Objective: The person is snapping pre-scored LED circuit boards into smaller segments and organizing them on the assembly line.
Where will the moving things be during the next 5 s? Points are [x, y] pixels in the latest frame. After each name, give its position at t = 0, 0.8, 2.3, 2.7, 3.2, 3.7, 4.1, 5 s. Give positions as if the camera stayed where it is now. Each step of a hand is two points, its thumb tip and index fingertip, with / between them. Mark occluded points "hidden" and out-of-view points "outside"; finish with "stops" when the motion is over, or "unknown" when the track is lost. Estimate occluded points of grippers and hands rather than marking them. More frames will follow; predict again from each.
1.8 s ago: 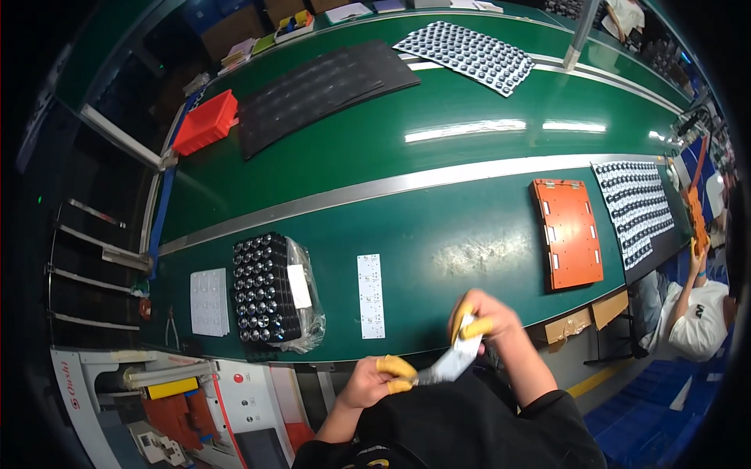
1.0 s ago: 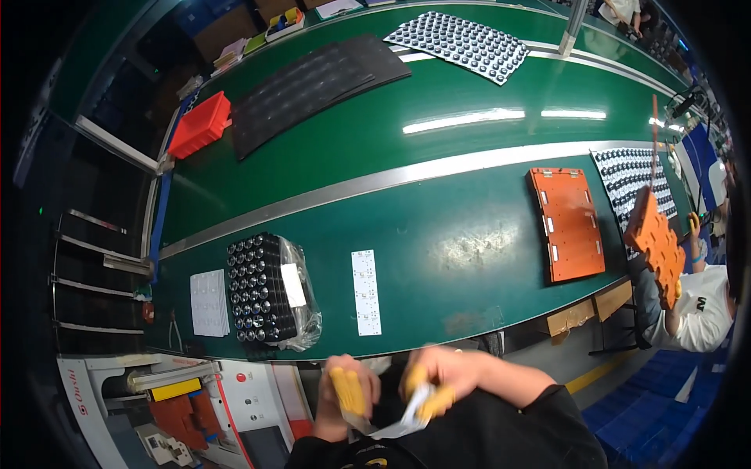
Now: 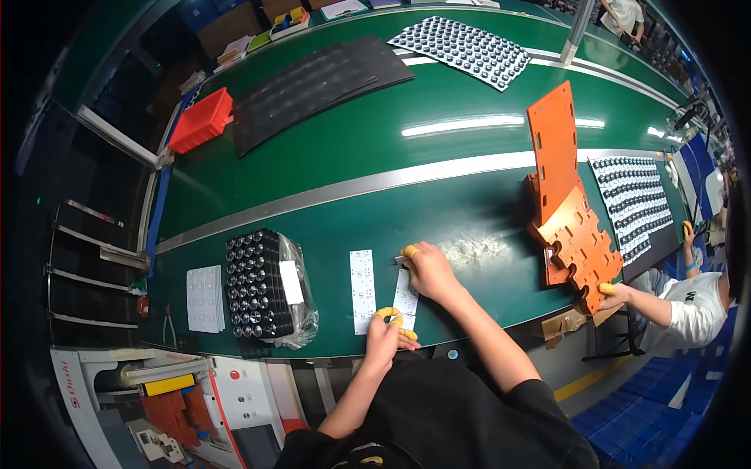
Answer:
white LED circuit board strip: [363, 292] [363, 292] [361, 348] [367, 359] [378, 354] [420, 383] [421, 389] [434, 440]
left hand: [398, 317]/[398, 311] [392, 337]/[389, 327] [363, 370]/[361, 346] [365, 386]/[363, 360] [373, 382]/[371, 357] [396, 407]/[405, 393] [389, 409]/[400, 398] [364, 420]/[381, 412]
right hand: [412, 264]/[404, 254] [407, 294]/[404, 279] [464, 388]/[475, 365] [467, 408]/[481, 387] [474, 413]/[480, 412] [457, 373]/[462, 377] [453, 370]/[459, 370] [452, 412]/[450, 413]

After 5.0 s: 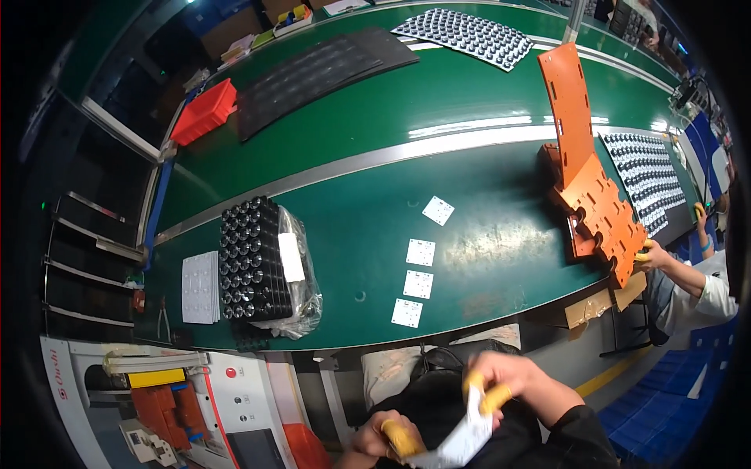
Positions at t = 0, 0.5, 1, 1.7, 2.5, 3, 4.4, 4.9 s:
white LED circuit board strip: [465, 439] [406, 335] hidden hidden hidden hidden hidden hidden
small white circuit board: hidden hidden [344, 239] [331, 232] [332, 225] stops
small white circuit board: hidden hidden [351, 320] [334, 310] stops
orange hinged fixture: [589, 188] [589, 188] hidden hidden [591, 186] [578, 179] [491, 185] [460, 182]
left hand: [374, 421]/[394, 412] [378, 374]/[379, 356] [360, 324]/[361, 308] [381, 346]/[358, 329] [403, 362]/[398, 351] [453, 320]/[439, 291] [453, 313]/[435, 286] [416, 347]/[402, 325]
right hand: [482, 404]/[478, 406] [419, 307]/[418, 303] [356, 249]/[358, 243] [340, 252]/[339, 229] [597, 244]/[616, 193] [585, 246]/[604, 202] [510, 237]/[538, 192] [459, 241]/[497, 226]

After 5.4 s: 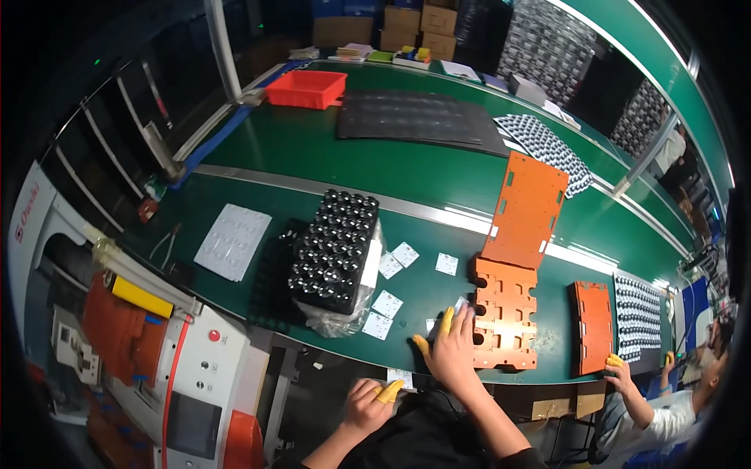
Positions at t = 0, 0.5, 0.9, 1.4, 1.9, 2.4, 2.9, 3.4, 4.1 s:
small white circuit board: [399, 379] [377, 400] [387, 393] [422, 370] [463, 369] [474, 372] [472, 374] [473, 383] [484, 334]
small black lens: hidden hidden [359, 266] [435, 377] [458, 385] [464, 386] [463, 388] hidden hidden
left hand: [392, 392]/[397, 385] [385, 403]/[379, 394] [386, 398]/[382, 385] [411, 382]/[409, 366] [441, 388]/[443, 371] [448, 392]/[450, 375] [451, 399]/[450, 376] [463, 403]/[467, 389] [468, 343]/[462, 345]
right hand: [420, 339]/[446, 312] [382, 290]/[388, 264] [352, 274]/[358, 256] [434, 387]/[439, 369] [455, 395]/[468, 383] [463, 398]/[472, 387] [462, 400]/[469, 384] [467, 396]/[460, 397] [471, 372]/[477, 349]

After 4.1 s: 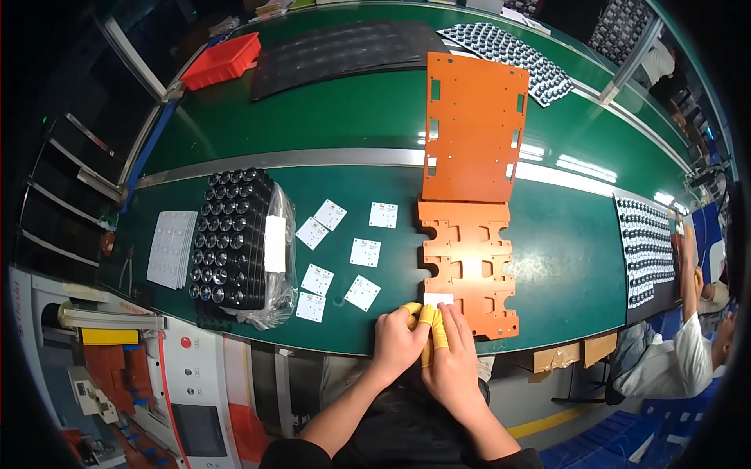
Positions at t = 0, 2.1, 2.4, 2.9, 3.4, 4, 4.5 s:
small white circuit board: [361, 292] [395, 355] [397, 365] [406, 369] [405, 380] [401, 408] [411, 413]
small black lens: hidden [409, 361] [413, 365] [418, 371] [416, 383] [416, 409] [421, 415]
left hand: [428, 311]/[422, 312] [390, 367]/[386, 347] [398, 374]/[393, 356] [406, 384]/[406, 358] [407, 398]/[406, 370] [416, 412]/[414, 397] [410, 420]/[416, 400]
right hand: [434, 347]/[438, 319] [406, 372]/[421, 360] [410, 376]/[428, 364] [413, 381]/[430, 367] [415, 391]/[430, 378] [416, 417]/[431, 404] [418, 421]/[432, 411]

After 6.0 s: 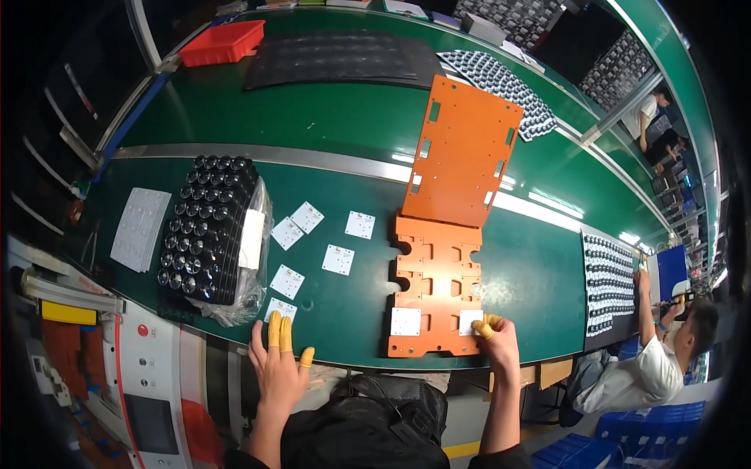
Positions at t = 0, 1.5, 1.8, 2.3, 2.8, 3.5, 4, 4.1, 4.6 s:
small white circuit board: [280, 311] [273, 362] [293, 346] [343, 358] [358, 363] [386, 425] [488, 294] [481, 287] [475, 287]
small black lens: hidden [221, 305] [327, 355] [353, 371] [361, 372] hidden hidden hidden hidden
left hand: [308, 352]/[282, 321] [280, 368]/[275, 353] [295, 360]/[295, 341] [336, 373]/[337, 347] [353, 386]/[354, 355] [371, 420]/[383, 410] [322, 332]/[304, 298] [319, 329]/[298, 297] [317, 323]/[297, 299]
right hand: [472, 321]/[472, 326] [230, 314]/[221, 299] [325, 368]/[327, 348] [349, 386]/[362, 370] [360, 386]/[372, 371] [398, 410]/[373, 416] [490, 303]/[486, 302] [487, 290]/[484, 292] [476, 286]/[481, 281]

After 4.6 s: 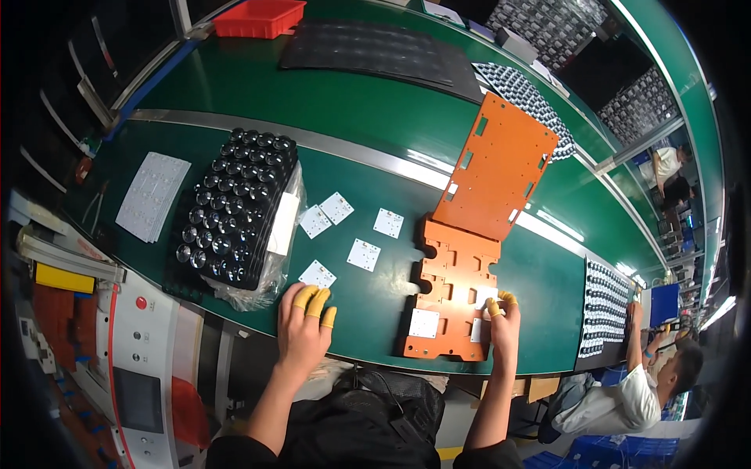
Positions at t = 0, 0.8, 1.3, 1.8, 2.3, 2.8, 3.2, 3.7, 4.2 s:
small white circuit board: [317, 277] [331, 290] [344, 300] [342, 326] [388, 359] [400, 364] [408, 366] [394, 372] [414, 406]
small black lens: hidden [271, 197] [374, 301] [402, 370] [396, 369] [402, 373] [406, 372] [398, 375] hidden
left hand: [333, 316]/[317, 289] [350, 308]/[327, 284] [359, 316]/[334, 291] [357, 327]/[347, 308] [374, 369]/[382, 342] [384, 374]/[390, 349] [390, 383]/[398, 358] [389, 385]/[393, 363] [391, 407]/[413, 403]
right hand: [488, 298]/[492, 294] [275, 207]/[270, 181] [370, 312]/[379, 294] [396, 380]/[409, 365] [393, 381]/[408, 371] [398, 385]/[412, 377] [404, 382]/[414, 373] [418, 380]/[414, 369] [419, 403]/[407, 392]

